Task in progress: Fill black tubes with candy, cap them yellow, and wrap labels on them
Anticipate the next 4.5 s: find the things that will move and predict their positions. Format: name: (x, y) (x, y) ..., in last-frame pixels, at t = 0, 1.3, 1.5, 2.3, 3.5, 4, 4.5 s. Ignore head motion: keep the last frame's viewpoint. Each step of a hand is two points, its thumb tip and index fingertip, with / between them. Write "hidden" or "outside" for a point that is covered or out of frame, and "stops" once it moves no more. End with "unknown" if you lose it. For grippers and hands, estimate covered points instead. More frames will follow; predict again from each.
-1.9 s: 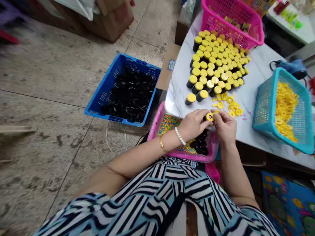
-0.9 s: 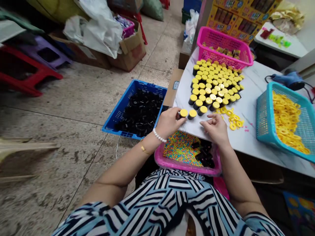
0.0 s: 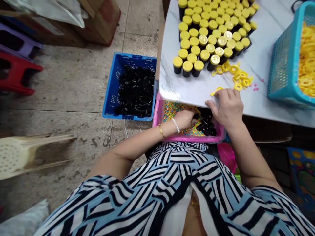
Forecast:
black tube: (196, 116) (188, 124) (186, 119) (200, 100) (203, 93) (202, 94) (202, 96)
yellow flip cap: (219, 90) (217, 94) (217, 95) (212, 101) (204, 91) (202, 89) (203, 92)
left hand: (195, 120)/(196, 113) (187, 129)/(192, 121) (185, 124)/(188, 124) (197, 106)/(200, 97) (201, 85)/(202, 98) (203, 90)/(207, 90) (204, 95)/(205, 92)
right hand: (207, 101)/(212, 94) (210, 102)/(213, 95) (212, 101)/(213, 95) (212, 109)/(211, 105) (204, 82)/(206, 84) (200, 88)/(205, 84) (198, 86)/(205, 85)

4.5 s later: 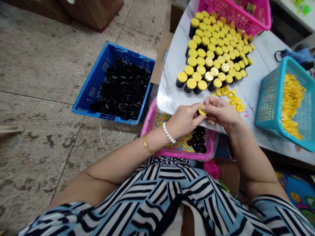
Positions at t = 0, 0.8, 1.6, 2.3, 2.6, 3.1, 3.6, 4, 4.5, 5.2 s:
black tube: (200, 113) (205, 94) stops
yellow flip cap: (202, 111) (210, 89) stops
black tube: hidden hidden hidden hidden (185, 141) (182, 133) (183, 138) (191, 142) (198, 112) (199, 115)
yellow flip cap: hidden hidden hidden (191, 132) (202, 140) (196, 141) (205, 140) (211, 137) (203, 112) (202, 113)
left hand: (204, 114)/(205, 111) (167, 142)/(165, 142) (188, 143)/(188, 140) unknown
right hand: (201, 106)/(206, 105) (205, 104)/(211, 106) (191, 122)/(191, 119) (192, 135)/(194, 134) (201, 140)/(201, 137) (196, 142)/(194, 137) (205, 140)/(203, 135) (211, 139)/(209, 135) (203, 110)/(202, 103) (201, 108)/(202, 107)

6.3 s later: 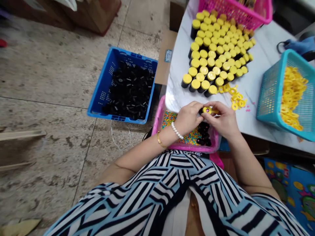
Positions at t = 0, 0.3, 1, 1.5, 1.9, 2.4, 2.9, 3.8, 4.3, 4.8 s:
black tube: (202, 111) (207, 113) (204, 113) (207, 117) (205, 106) (204, 97) (206, 94) stops
yellow flip cap: (207, 110) (212, 110) (208, 110) (210, 114) (208, 102) (207, 92) (210, 90) stops
left hand: (201, 113)/(205, 107) (208, 106)/(205, 117) (211, 118)/(211, 117) (209, 118)/(207, 114) (202, 109)/(204, 101) (195, 93)/(182, 58) unknown
right hand: (204, 113)/(204, 106) (204, 113)/(206, 107) (218, 111)/(215, 109) (211, 110)/(215, 113) (205, 108)/(210, 104) (199, 96)/(214, 85) (219, 100)/(228, 90) (219, 114)/(221, 107) (219, 116)/(219, 111) (218, 115)/(219, 112)

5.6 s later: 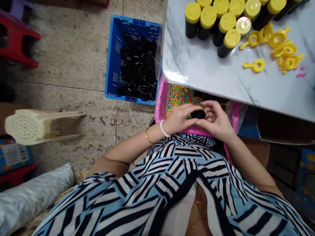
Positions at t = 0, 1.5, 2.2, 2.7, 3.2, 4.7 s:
black tube: (198, 114) (203, 114) (198, 110) (208, 99) (196, 99) (213, 69)
left hand: (201, 119)/(202, 110) (202, 122)/(205, 113) (199, 118)/(201, 111) (206, 109)/(212, 104) (197, 111)/(200, 100) (214, 82)/(216, 69)
right hand: (197, 119)/(201, 107) (245, 102)/(252, 92) (252, 98)/(251, 94) (263, 85)/(262, 83) (202, 117)/(201, 116) (252, 74)/(251, 70)

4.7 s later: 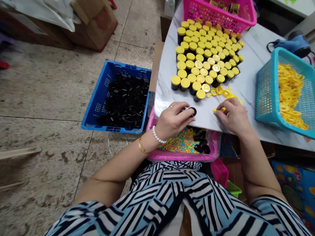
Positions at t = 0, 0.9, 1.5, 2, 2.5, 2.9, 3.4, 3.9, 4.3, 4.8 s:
black tube: (192, 112) (195, 117) (196, 118) (193, 118) (194, 117) (196, 113) (197, 120) (187, 98) (190, 97) (190, 97)
yellow flip cap: (222, 109) (197, 116) (195, 113) (193, 113) (195, 112) (195, 109) (196, 118) (189, 94) (193, 92) (193, 92)
left hand: (194, 120)/(194, 112) (196, 122)/(196, 115) (192, 123)/(198, 118) (192, 121)/(195, 116) (198, 121)/(198, 115) (198, 122)/(198, 116) (199, 121)/(196, 115) (190, 103)/(190, 98) (189, 124)/(187, 123) (183, 127)/(182, 120)
right hand: (218, 112)/(217, 109) (198, 110)/(201, 111) (195, 108)/(202, 112) (197, 107)/(201, 112) (197, 108)/(203, 113) (196, 108)/(204, 114) (194, 112)/(199, 113) (201, 107)/(202, 109) (239, 103)/(243, 102) (242, 103)/(249, 96)

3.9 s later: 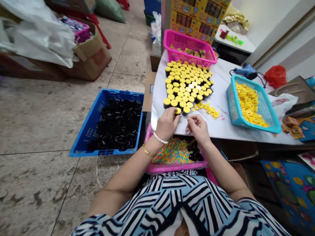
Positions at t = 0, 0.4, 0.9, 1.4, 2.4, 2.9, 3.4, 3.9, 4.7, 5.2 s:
black tube: hidden hidden hidden (171, 144) (180, 152) (185, 126) (186, 127) (176, 148) (172, 153) (179, 147)
yellow flip cap: hidden (221, 114) (221, 112) (223, 126) (219, 128) (202, 126) (202, 125) (206, 128) (203, 129) (203, 130)
left hand: (179, 118)/(179, 114) (181, 134)/(179, 133) (177, 140)/(175, 133) (171, 151)/(172, 146) (181, 155)/(183, 148) (187, 130)/(188, 124) (186, 131)/(187, 124) (178, 151)/(178, 147) (173, 156)/(174, 151) (178, 152)/(179, 145)
right hand: (188, 119)/(189, 121) (217, 113)/(220, 112) (218, 113)/(222, 108) (221, 128)/(223, 123) (217, 128)/(219, 124) (202, 125)/(202, 119) (203, 125)/(202, 118) (206, 129)/(204, 123) (204, 130)/(201, 123) (204, 130)/(201, 122)

